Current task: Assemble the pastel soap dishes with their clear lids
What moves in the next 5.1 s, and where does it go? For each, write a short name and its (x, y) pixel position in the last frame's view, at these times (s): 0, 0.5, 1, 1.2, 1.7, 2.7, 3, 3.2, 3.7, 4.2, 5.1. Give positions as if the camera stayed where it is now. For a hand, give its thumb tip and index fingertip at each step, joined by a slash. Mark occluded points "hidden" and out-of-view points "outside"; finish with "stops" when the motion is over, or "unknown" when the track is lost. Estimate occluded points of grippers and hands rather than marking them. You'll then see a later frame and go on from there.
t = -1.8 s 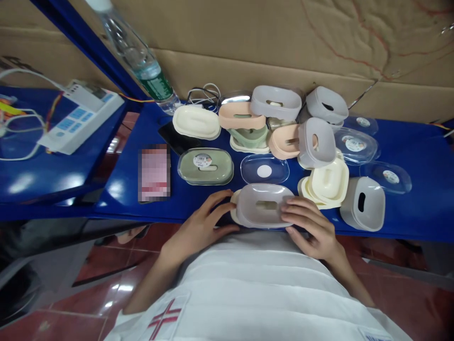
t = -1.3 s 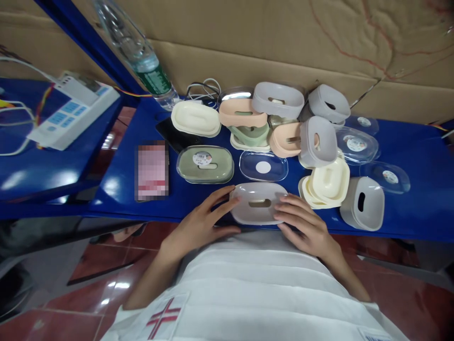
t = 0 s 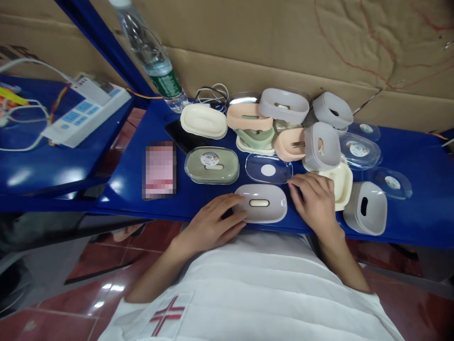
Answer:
gray slotted soap dish: (260, 204) (260, 205) (260, 207) (260, 207) (259, 206) (252, 203) (251, 201) (252, 202) (217, 199) (212, 194) (210, 194)
clear lid with sticker: (269, 170) (294, 181) (268, 207) (266, 208) (261, 202) (253, 200) (252, 199) (253, 199) (217, 196) (213, 191) (210, 192)
left hand: (242, 222)/(247, 217) (240, 222)/(246, 214) (246, 228)/(248, 223) (247, 228)/(250, 219) (250, 226)/(249, 210) (242, 222)/(241, 210) (241, 223)/(241, 211) (242, 225)/(241, 211) (214, 214)/(205, 206) (212, 211)/(218, 209) (281, 227)/(301, 223)
right hand: (291, 187)/(284, 180) (326, 202)/(321, 194) (301, 194)/(287, 187) (299, 193)/(285, 187) (274, 231)/(266, 208) (266, 221)/(250, 206) (266, 221)/(251, 210) (266, 221)/(250, 211) (272, 219)/(258, 206) (308, 196)/(304, 183) (338, 207)/(333, 201)

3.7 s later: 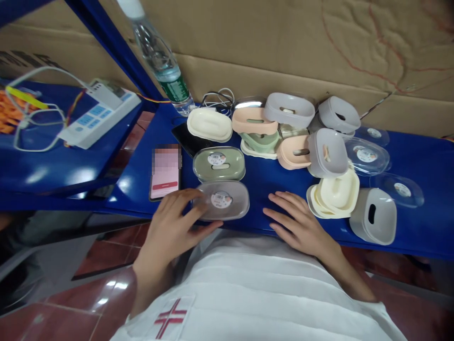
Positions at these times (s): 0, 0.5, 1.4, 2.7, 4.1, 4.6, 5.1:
cream soap dish base: (340, 191) (344, 182) (350, 192) (280, 190) hidden hidden hidden
gray slotted soap dish: (373, 215) (373, 215) (373, 215) (312, 200) (285, 199) stops
clear lid with sticker: (399, 190) (399, 190) (399, 190) (399, 190) (384, 202) (333, 212) (286, 195)
left hand: (218, 217)/(209, 209) (216, 214)/(222, 212) (285, 232)/(306, 229) (275, 232)/(295, 233) (258, 216)/(270, 213) (253, 214)/(268, 213) (253, 213)/(267, 207)
right hand: (275, 224)/(262, 210) (313, 201)/(309, 188) (345, 214)/(339, 208) (327, 230)/(318, 220) (368, 211)/(402, 191) (326, 234)/(334, 203) (279, 219)/(283, 189)

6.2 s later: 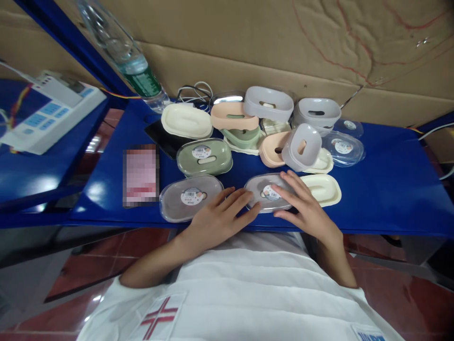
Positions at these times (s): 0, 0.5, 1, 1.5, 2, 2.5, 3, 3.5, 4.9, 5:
gray slotted soap dish: (270, 193) (266, 192) (268, 193) (294, 215) (379, 185) (412, 169) stops
clear lid with sticker: (270, 191) (268, 189) (269, 190) (295, 211) (384, 182) stops
cream soap dish base: (321, 189) (321, 189) (321, 189) (321, 189) (321, 189) (286, 189) (275, 200) (271, 203) hidden hidden
gray slotted soap dish: (302, 147) (302, 147) (302, 147) (302, 147) (302, 147) (302, 147) (308, 155) (286, 191) (278, 196) (277, 197)
left hand: (242, 209)/(258, 205) (242, 208)/(257, 203) (243, 209)/(257, 203) (248, 221)/(265, 217) (252, 221)/(256, 218) (250, 224)/(264, 218) (256, 222)/(265, 219) (251, 216)/(274, 212) (254, 214)/(266, 208) (253, 213)/(266, 207)
right hand: (275, 213)/(271, 186) (273, 211)/(271, 185) (274, 213)/(275, 185) (301, 234)/(313, 211) (366, 199)/(402, 187) (286, 212)/(280, 196) (293, 178)/(300, 158) (305, 218)/(298, 206) (332, 161)/(348, 133) (334, 162)/(345, 133)

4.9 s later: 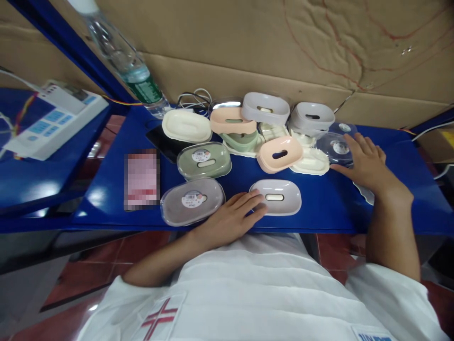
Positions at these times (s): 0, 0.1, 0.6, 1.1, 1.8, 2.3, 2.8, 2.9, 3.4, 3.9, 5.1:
gray slotted soap dish: (275, 197) (274, 198) (275, 200) (277, 196) (331, 199) (369, 181) (377, 180) stops
clear lid with sticker: (338, 148) (336, 146) (279, 199) (279, 194) (335, 197) (374, 178) (382, 177) stops
peach slotted soap dish: (279, 153) (279, 153) (279, 153) (279, 153) (279, 153) (279, 153) (272, 154) (257, 166) (257, 166) (296, 172) (285, 190)
cream soap dish base: (311, 161) (311, 161) (311, 161) (311, 161) (311, 161) (311, 161) (311, 161) (310, 161) (276, 204) (272, 213) (270, 207)
left hand: (253, 215)/(265, 209) (251, 215)/(265, 208) (254, 216)/(268, 197) (258, 216)/(266, 197) (257, 218)/(268, 204) (258, 220)/(264, 212) (258, 221)/(266, 210) (258, 221)/(266, 210) (257, 222)/(271, 211) (261, 228)/(265, 215) (254, 217)/(270, 207)
right hand: (328, 162)/(343, 135) (330, 163)/(339, 135) (289, 223)/(284, 193) (285, 216)/(281, 187) (333, 217)/(348, 193) (360, 191)/(391, 178) (279, 189)/(267, 170) (284, 186)/(278, 163) (293, 219)/(279, 204) (302, 188)/(297, 179) (296, 214)/(291, 207)

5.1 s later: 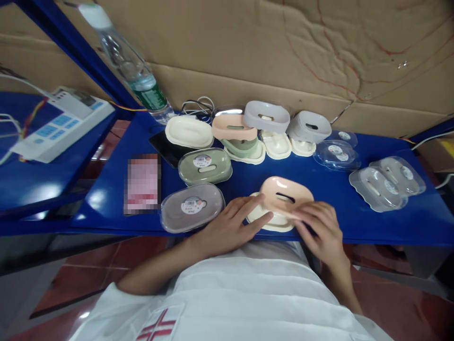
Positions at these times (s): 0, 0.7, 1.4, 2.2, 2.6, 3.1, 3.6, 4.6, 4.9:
peach slotted soap dish: (286, 197) (272, 202) stops
clear lid with sticker: (337, 153) (337, 153) (337, 153) (337, 153) (337, 153) (337, 153) (337, 153) (325, 156) (306, 164)
right hand: (297, 221)/(292, 214) (282, 225)/(278, 217) (280, 223)/(277, 215) (279, 222)/(275, 212) (280, 221)/(275, 211) (280, 221)/(274, 210) (280, 221)/(273, 209) (317, 167)/(319, 148) (304, 177)/(301, 156)

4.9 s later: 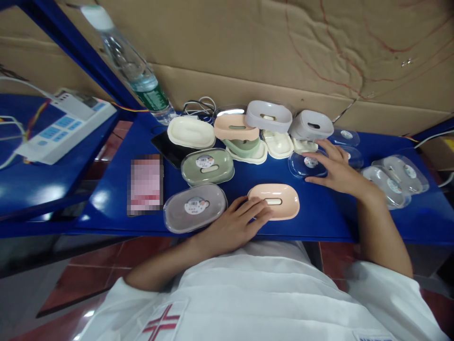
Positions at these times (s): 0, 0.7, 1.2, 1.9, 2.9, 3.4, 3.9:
peach slotted soap dish: (274, 202) (275, 206) (272, 202) (271, 202) hidden hidden (374, 141)
clear lid with sticker: (309, 164) (283, 194) (273, 200) (272, 199) hidden hidden (378, 135)
right hand: (306, 177)/(303, 156) (289, 217)/(277, 182) (269, 225)/(262, 188) (271, 225)/(261, 189) unknown

